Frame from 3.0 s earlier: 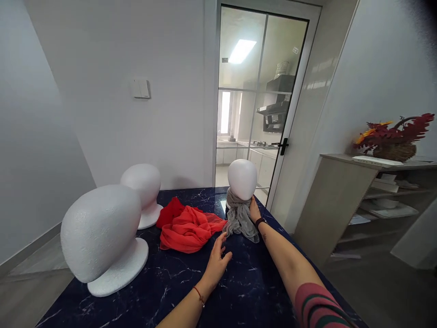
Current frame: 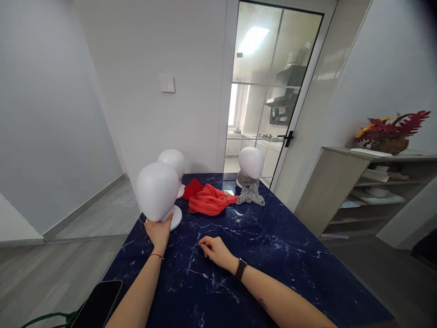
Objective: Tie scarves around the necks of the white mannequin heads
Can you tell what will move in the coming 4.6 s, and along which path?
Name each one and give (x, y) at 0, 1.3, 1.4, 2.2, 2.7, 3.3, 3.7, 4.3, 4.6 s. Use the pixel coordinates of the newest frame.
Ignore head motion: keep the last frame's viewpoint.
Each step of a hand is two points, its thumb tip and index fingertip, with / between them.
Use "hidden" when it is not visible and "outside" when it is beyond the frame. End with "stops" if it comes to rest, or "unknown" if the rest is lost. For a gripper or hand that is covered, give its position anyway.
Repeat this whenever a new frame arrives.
white foam mannequin head: hidden (195, 200) (204, 199) (201, 198) stops
long coral-red scarf: (211, 200) (230, 213) (233, 213) (259, 216) (238, 238) (246, 247) (260, 266) (259, 275) (253, 275)
right hand: (202, 245)/(198, 247) (242, 230)/(239, 226) unknown

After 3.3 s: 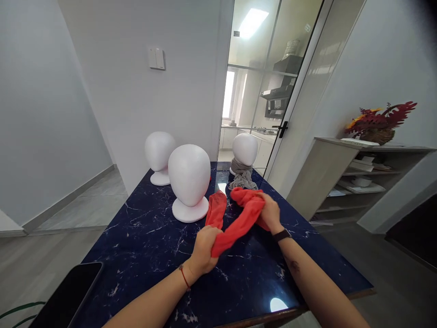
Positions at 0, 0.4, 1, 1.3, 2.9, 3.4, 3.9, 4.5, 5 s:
long coral-red scarf: (236, 228) (248, 246) (248, 256) (241, 255) (229, 226) (231, 204) (227, 216) (220, 242) (226, 180)
left hand: (222, 242)/(224, 242) (240, 270)/(246, 252) unknown
right hand: (256, 201)/(255, 196) (262, 199)/(268, 191) (279, 196)/(286, 187) (279, 201)/(280, 191) (236, 213)/(232, 215) (270, 193)/(263, 190) unknown

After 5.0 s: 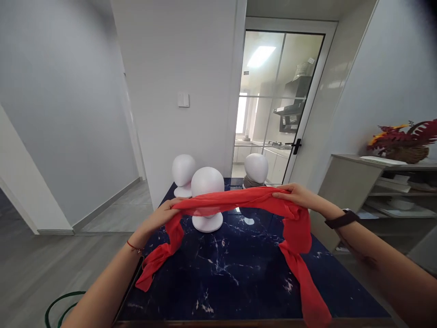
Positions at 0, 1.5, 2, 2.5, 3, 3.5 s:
long coral-red scarf: (236, 199) (213, 151) (233, 208) (225, 228) (212, 237) (213, 237)
left hand: (183, 209)/(191, 206) (169, 160)/(174, 154) (184, 197)/(186, 194) (194, 212)/(197, 212) (204, 224)/(209, 223) (207, 222)/(212, 222)
right hand: (275, 198)/(273, 199) (242, 148)/(238, 153) (235, 180)/(238, 185) (223, 218)/(220, 221) (219, 220)/(215, 220) (223, 219)/(218, 221)

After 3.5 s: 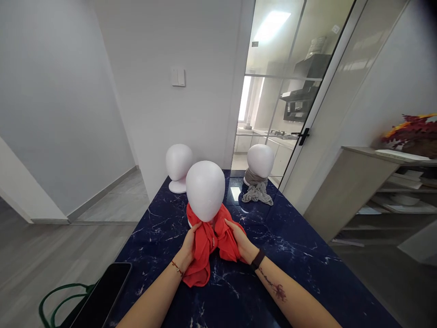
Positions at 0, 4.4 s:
left hand: (204, 223)/(210, 223) (196, 219)/(210, 229)
right hand: (223, 220)/(216, 222) (228, 191)/(231, 193)

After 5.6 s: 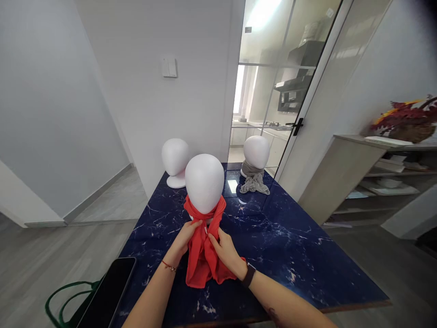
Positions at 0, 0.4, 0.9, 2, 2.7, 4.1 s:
long coral-red scarf: (206, 244) (205, 244) (204, 236) (210, 230) (211, 229) (210, 222)
left hand: (204, 223)/(205, 224) (199, 223)/(206, 221) (204, 227)/(208, 229) (202, 233)/(210, 217) (203, 227)/(209, 219) (206, 223)/(211, 221)
right hand: (211, 233)/(208, 232) (212, 235)/(213, 238) (209, 233)/(205, 228) (218, 238)/(213, 238) (214, 230)/(213, 229) (216, 213)/(212, 215)

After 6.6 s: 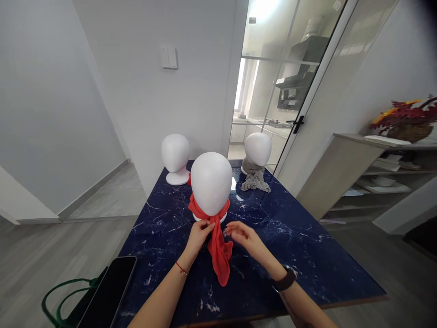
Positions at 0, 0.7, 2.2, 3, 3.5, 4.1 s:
white foam mannequin head: (211, 186) (211, 186) (291, 171) (287, 173) stops
long coral-red scarf: (216, 232) (213, 230) (285, 206) stops
left hand: (216, 223)/(215, 229) (201, 218)/(202, 218) (278, 193)/(270, 180) (235, 282)/(240, 260) unknown
right hand: (230, 234)/(226, 228) (218, 226)/(221, 220) (284, 199)/(289, 188) (306, 296)/(297, 284) (281, 279)/(271, 272) (256, 261)/(251, 258)

